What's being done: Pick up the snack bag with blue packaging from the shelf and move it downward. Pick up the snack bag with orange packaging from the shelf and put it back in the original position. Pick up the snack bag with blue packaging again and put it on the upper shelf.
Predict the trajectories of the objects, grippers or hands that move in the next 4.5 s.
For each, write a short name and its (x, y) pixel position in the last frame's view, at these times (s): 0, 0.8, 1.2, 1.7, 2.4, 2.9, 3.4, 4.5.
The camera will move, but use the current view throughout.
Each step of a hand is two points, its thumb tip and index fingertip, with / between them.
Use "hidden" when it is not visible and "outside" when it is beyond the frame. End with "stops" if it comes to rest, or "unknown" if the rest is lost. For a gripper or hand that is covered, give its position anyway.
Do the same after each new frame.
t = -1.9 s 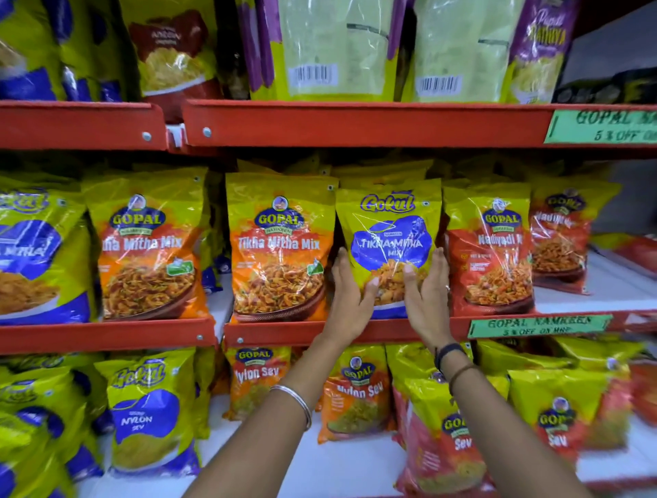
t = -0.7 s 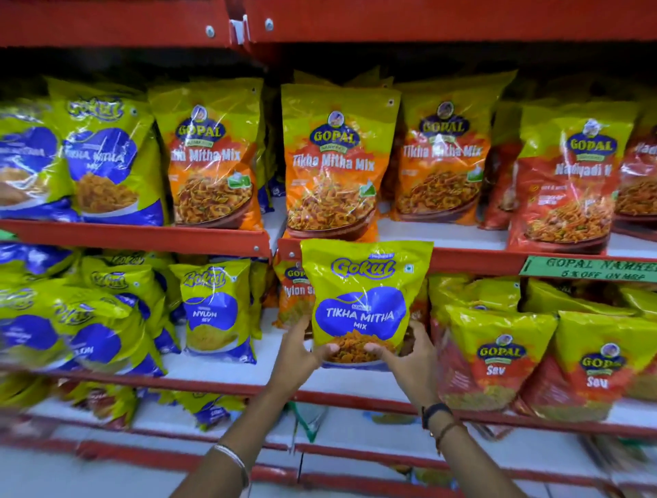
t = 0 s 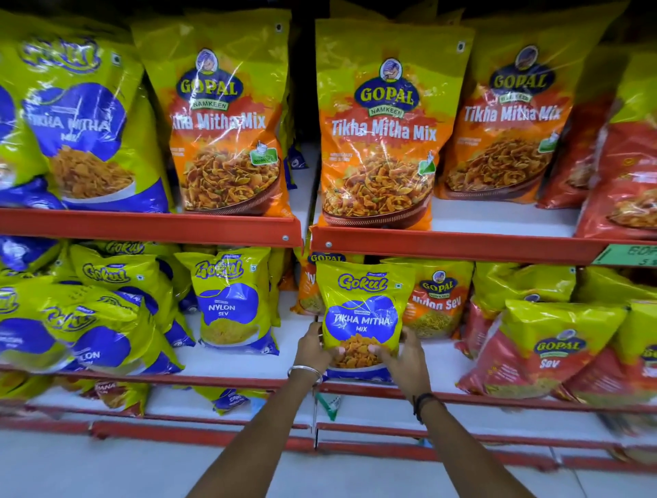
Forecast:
orange and yellow Gopal Tikha Mitha Mix bag: (221, 119) (225, 123) (220, 118) (250, 191) (323, 191) (575, 112) (525, 138) (529, 139)
left hand: (343, 352)/(326, 329) (209, 158)/(199, 151) (199, 193)/(169, 151) (212, 256)/(207, 225) (284, 259)/(263, 219) (512, 202)/(460, 143) (519, 185)/(481, 156) (343, 357)/(335, 338)
right hand: (370, 346)/(391, 329) (236, 169)/(274, 145) (231, 184)/(263, 149) (260, 258)/(304, 224) (331, 262)/(362, 230) (561, 200)/(616, 163) (552, 190)/(580, 167) (375, 352)/(385, 334)

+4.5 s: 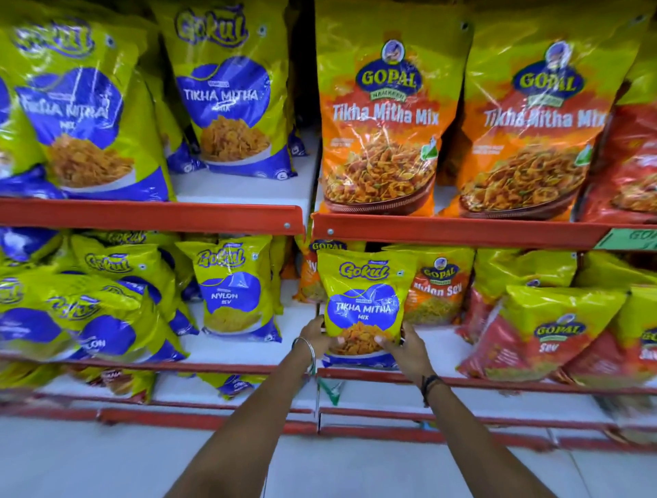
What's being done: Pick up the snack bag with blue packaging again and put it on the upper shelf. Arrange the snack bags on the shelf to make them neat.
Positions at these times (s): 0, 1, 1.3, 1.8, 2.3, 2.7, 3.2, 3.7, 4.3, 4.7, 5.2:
blue and yellow Gokul Tikha Mitha Mix bag: (362, 307) (267, 230) (245, 214) (224, 105) (235, 121) (235, 122) (235, 122) (230, 115) (225, 119) stops
orange and yellow Gopal Tikha Mitha Mix bag: (539, 116) (539, 116) (539, 116) (539, 116) (539, 116) (539, 116) (539, 116) (539, 116) (539, 116) (539, 116) (524, 129)
left hand: (345, 344)/(337, 325) (197, 276)/(199, 253) (181, 261)/(179, 240) (181, 165)/(162, 136) (192, 136)/(179, 115) (165, 47)/(146, 61) (137, 39)/(140, 51) (217, 140)/(202, 94) (365, 144)/(357, 90) (372, 150)/(360, 103) (491, 61)/(464, 58)
right hand: (377, 338)/(386, 321) (282, 283)/(295, 260) (253, 266)/(272, 237) (241, 169)/(265, 133) (247, 131)/(282, 121) (278, 45)/(294, 66) (293, 36)/(303, 63) (243, 131)/(258, 89) (394, 140)/(417, 97) (399, 142)/(418, 102) (652, 53)/(632, 64)

